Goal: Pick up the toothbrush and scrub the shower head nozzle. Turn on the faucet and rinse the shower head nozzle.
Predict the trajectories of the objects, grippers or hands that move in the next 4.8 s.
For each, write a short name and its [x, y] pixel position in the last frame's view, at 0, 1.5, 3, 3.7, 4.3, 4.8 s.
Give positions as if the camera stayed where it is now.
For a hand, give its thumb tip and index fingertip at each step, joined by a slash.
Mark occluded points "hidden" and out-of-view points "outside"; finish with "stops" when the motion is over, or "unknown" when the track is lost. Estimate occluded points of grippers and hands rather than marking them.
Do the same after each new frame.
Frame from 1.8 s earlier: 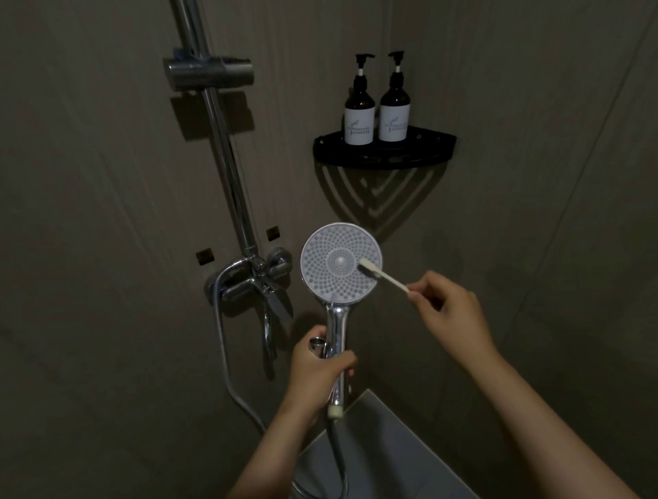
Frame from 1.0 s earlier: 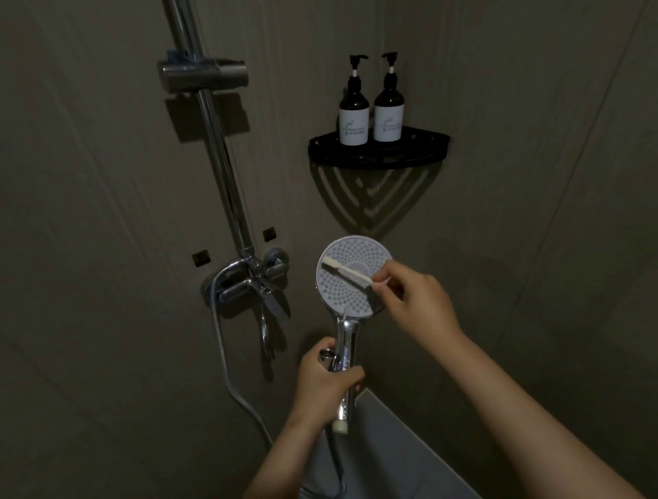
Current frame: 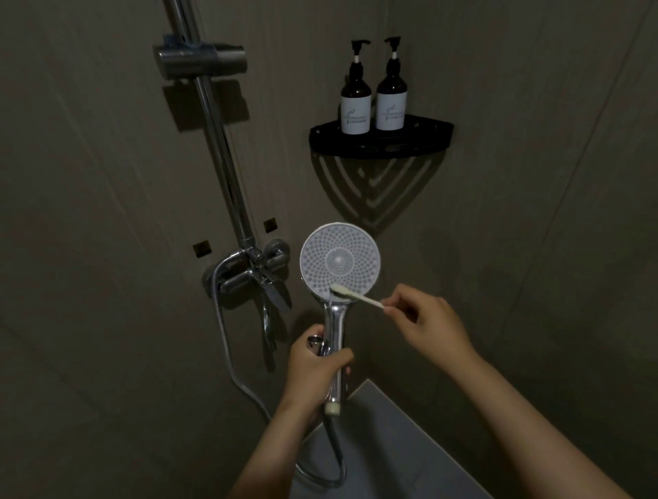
white toothbrush: [370, 301] [382, 284] [327, 307] [308, 308] [313, 304] [315, 305]
round chrome handheld shower head: [339, 282] [336, 301] [298, 377] [298, 400] [288, 384] [282, 382]
flexible metal shower hose: [239, 386] [243, 385] [251, 418] [259, 433] [251, 421] [251, 422]
left hand: [347, 356]/[339, 346] [343, 370]/[337, 360] [316, 446]/[304, 437] [315, 456]/[309, 451] [308, 424]/[306, 427] [300, 425]/[293, 420]
right hand: [386, 307]/[389, 312] [392, 293]/[395, 296] [319, 312]/[311, 329] [297, 311]/[286, 323] [303, 301]/[297, 311] [306, 302]/[301, 313]

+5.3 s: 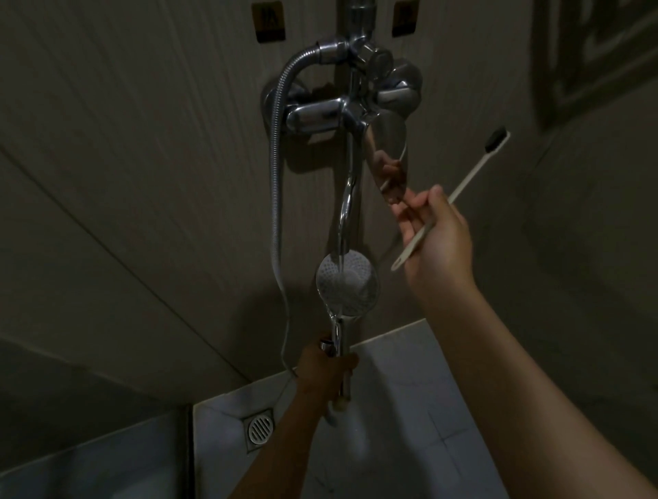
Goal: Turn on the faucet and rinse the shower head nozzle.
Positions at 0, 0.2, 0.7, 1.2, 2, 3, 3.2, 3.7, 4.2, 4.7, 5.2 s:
white toothbrush: [451, 199] [458, 228] [358, 318] [367, 293] [377, 306] [408, 316] [406, 315] [417, 317] [375, 323] [394, 314] [417, 285]
round chrome handheld shower head: [345, 300] [349, 302] [350, 309] [354, 317] [346, 307] [341, 310] [336, 299] [350, 310] [333, 323] [341, 319] [338, 317]
left hand: [354, 360]/[346, 354] [355, 363]/[345, 353] [350, 373]/[344, 365] [352, 381]/[343, 374] [348, 365]/[343, 366] [351, 362]/[347, 367] [350, 353]/[347, 359] [352, 376]/[345, 365] [341, 383]/[334, 377] [342, 379]/[332, 364] [351, 371]/[335, 359]
right hand: [431, 189]/[418, 207] [439, 218]/[421, 229] [371, 331]/[364, 334] [380, 306]/[371, 310] [393, 322]/[387, 325] [415, 329]/[412, 333] [414, 330]/[410, 333] [424, 330]/[416, 333] [389, 329]/[377, 341] [391, 321]/[387, 326] [409, 291]/[399, 300]

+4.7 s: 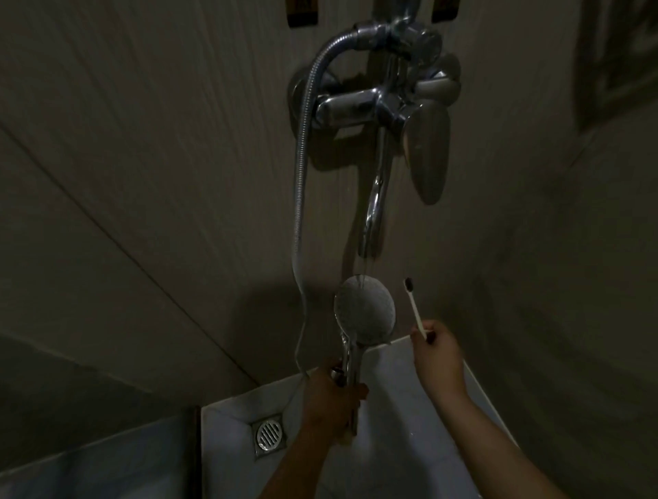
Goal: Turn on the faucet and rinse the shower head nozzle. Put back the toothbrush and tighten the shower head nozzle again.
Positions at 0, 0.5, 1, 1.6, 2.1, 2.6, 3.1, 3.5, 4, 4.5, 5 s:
white toothbrush: [419, 322] [449, 294] [498, 183] [464, 145] [462, 146] [461, 148] [549, 143] outside hidden outside hidden
round chrome handheld shower head: [362, 326] [360, 325] [411, 320] [414, 284] [417, 270] [425, 268] [491, 245] [589, 161] outside outside outside
flexible metal shower hose: [302, 334] [299, 335] [322, 323] [310, 315] [313, 322] [320, 309] [316, 299] [322, 245] [327, 41] [322, 28] [327, 49]
chrome faucet lever: [427, 151] [427, 151] [427, 151] [424, 150] [422, 154] [418, 163] [410, 161] stops
left hand: [363, 390]/[352, 375] [374, 383]/[356, 369] [432, 406]/[422, 404] [423, 382]/[413, 372] [420, 363]/[411, 344] [431, 356]/[418, 336] [499, 345]/[466, 324] [548, 285]/[549, 258] outside/[653, 84] [617, 97]/[583, 80] [650, 95]/[584, 91]
right hand: [415, 329]/[411, 335] [440, 299]/[430, 308] [480, 197]/[462, 209] [449, 166]/[431, 179] [445, 166]/[428, 181] [447, 166]/[433, 184] [548, 161]/[536, 175] [657, 102]/outside unknown

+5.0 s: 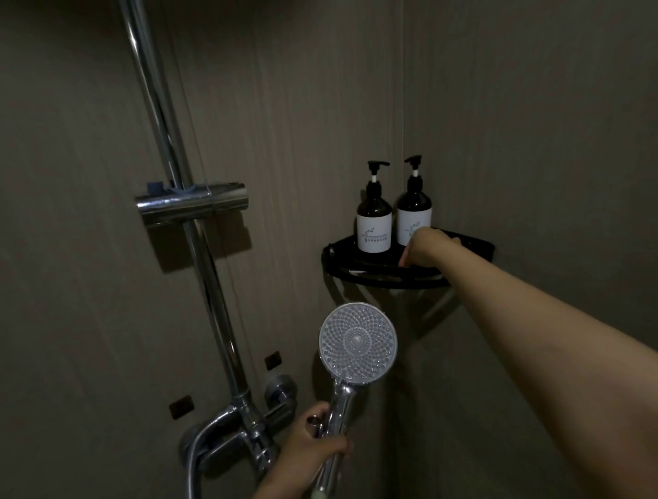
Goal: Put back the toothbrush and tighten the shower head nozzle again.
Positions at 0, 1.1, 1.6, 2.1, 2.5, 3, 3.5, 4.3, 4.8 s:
round chrome handheld shower head: [354, 363] [380, 432] [393, 448] [473, 432] [470, 422] [459, 404] [463, 399] [470, 406] [472, 405]
flexible metal shower hose: [193, 473] outside outside outside outside outside outside outside outside
left hand: [354, 454]/[344, 424] outside outside outside outside outside [365, 493]/outside outside [377, 491]/outside
right hand: [394, 265]/[418, 243] outside outside [403, 458]/[404, 443] [406, 451]/[402, 432] [400, 442]/[398, 429] [404, 434]/[404, 424] [414, 436]/[413, 432] [414, 434]/[413, 427]

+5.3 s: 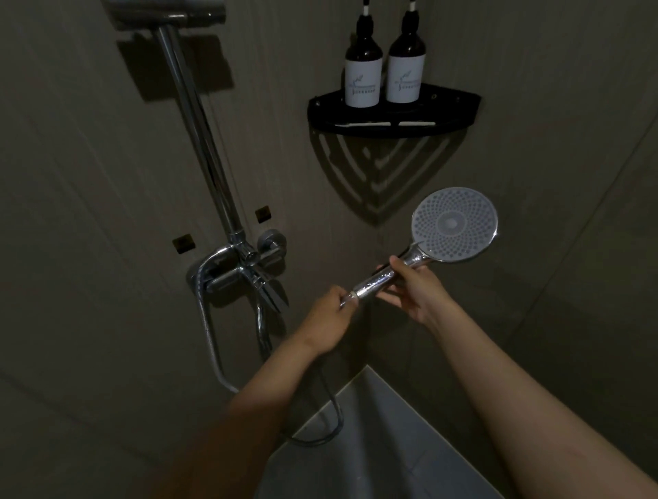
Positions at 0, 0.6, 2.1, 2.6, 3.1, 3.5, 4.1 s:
flexible metal shower hose: [228, 387] [222, 387] [224, 382] [225, 385] [226, 386] [220, 376] [226, 393]
left hand: [356, 296]/[354, 301] [358, 303]/[358, 311] [351, 300]/[350, 306] [356, 301]/[349, 299] [354, 289]/[349, 311] [355, 285]/[367, 315] [367, 296]/[368, 309]

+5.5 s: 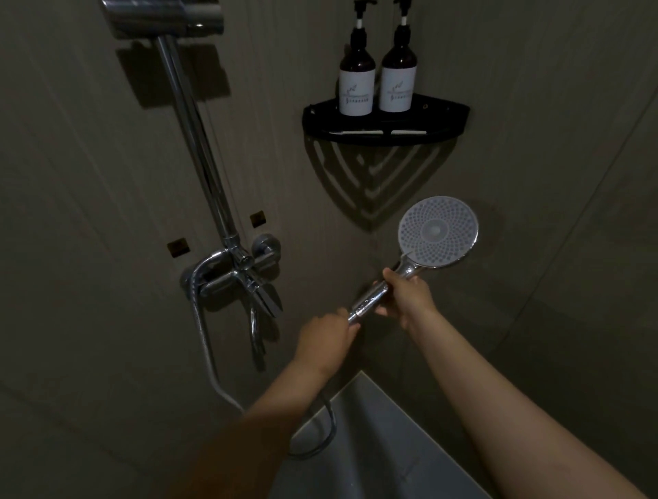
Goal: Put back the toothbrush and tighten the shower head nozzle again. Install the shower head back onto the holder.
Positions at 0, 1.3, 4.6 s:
round chrome handheld shower head: [424, 247] [381, 252] hidden
left hand: [356, 318]/[343, 313] [348, 317]/[343, 332] unknown
right hand: [381, 272]/[385, 270] [346, 282]/[346, 286] [236, 268]/[240, 269]

